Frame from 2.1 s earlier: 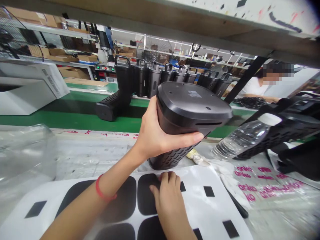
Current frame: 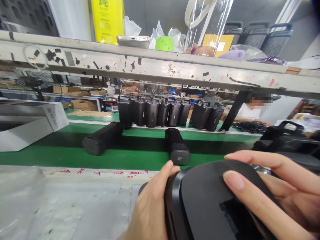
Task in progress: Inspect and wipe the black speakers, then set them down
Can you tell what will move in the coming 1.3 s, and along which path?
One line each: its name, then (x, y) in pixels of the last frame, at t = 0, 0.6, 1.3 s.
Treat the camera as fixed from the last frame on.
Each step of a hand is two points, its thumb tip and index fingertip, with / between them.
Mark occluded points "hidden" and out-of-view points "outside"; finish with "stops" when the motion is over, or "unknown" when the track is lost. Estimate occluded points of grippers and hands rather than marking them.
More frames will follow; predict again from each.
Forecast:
black speaker with handle: (210, 207) (208, 214) (211, 219)
right hand: (220, 172)/(226, 158) (212, 176)/(221, 161) (210, 175)/(223, 157)

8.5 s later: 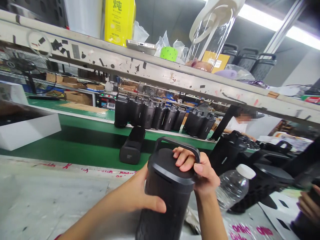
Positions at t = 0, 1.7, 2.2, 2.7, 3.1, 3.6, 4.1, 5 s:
black speaker with handle: (167, 197) (189, 194) (153, 179) (154, 178) (159, 164) (163, 159) (161, 166) (162, 143)
left hand: (171, 204)/(161, 153) (159, 204)/(175, 179) (150, 163)/(153, 153) (160, 164)/(153, 149) (163, 185)/(142, 156) (157, 183)/(158, 162) (153, 185)/(159, 165) (200, 151)/(190, 137)

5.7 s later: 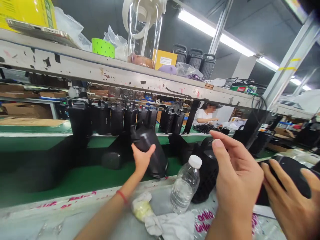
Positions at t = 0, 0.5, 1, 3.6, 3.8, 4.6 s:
black speaker with handle: (150, 151) (7, 237) hidden hidden hidden hidden
right hand: (243, 147)/(228, 142) outside/(115, 150) (37, 202)/(106, 145) unknown

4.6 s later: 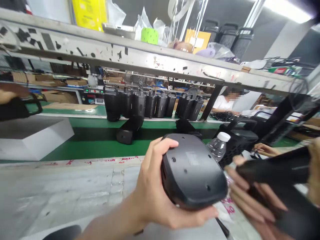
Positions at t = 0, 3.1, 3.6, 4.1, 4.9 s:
black speaker with handle: (191, 175) hidden (179, 158) (182, 162) (182, 160)
black adhesive pad with cutout: (285, 210) hidden hidden (193, 159) (192, 158)

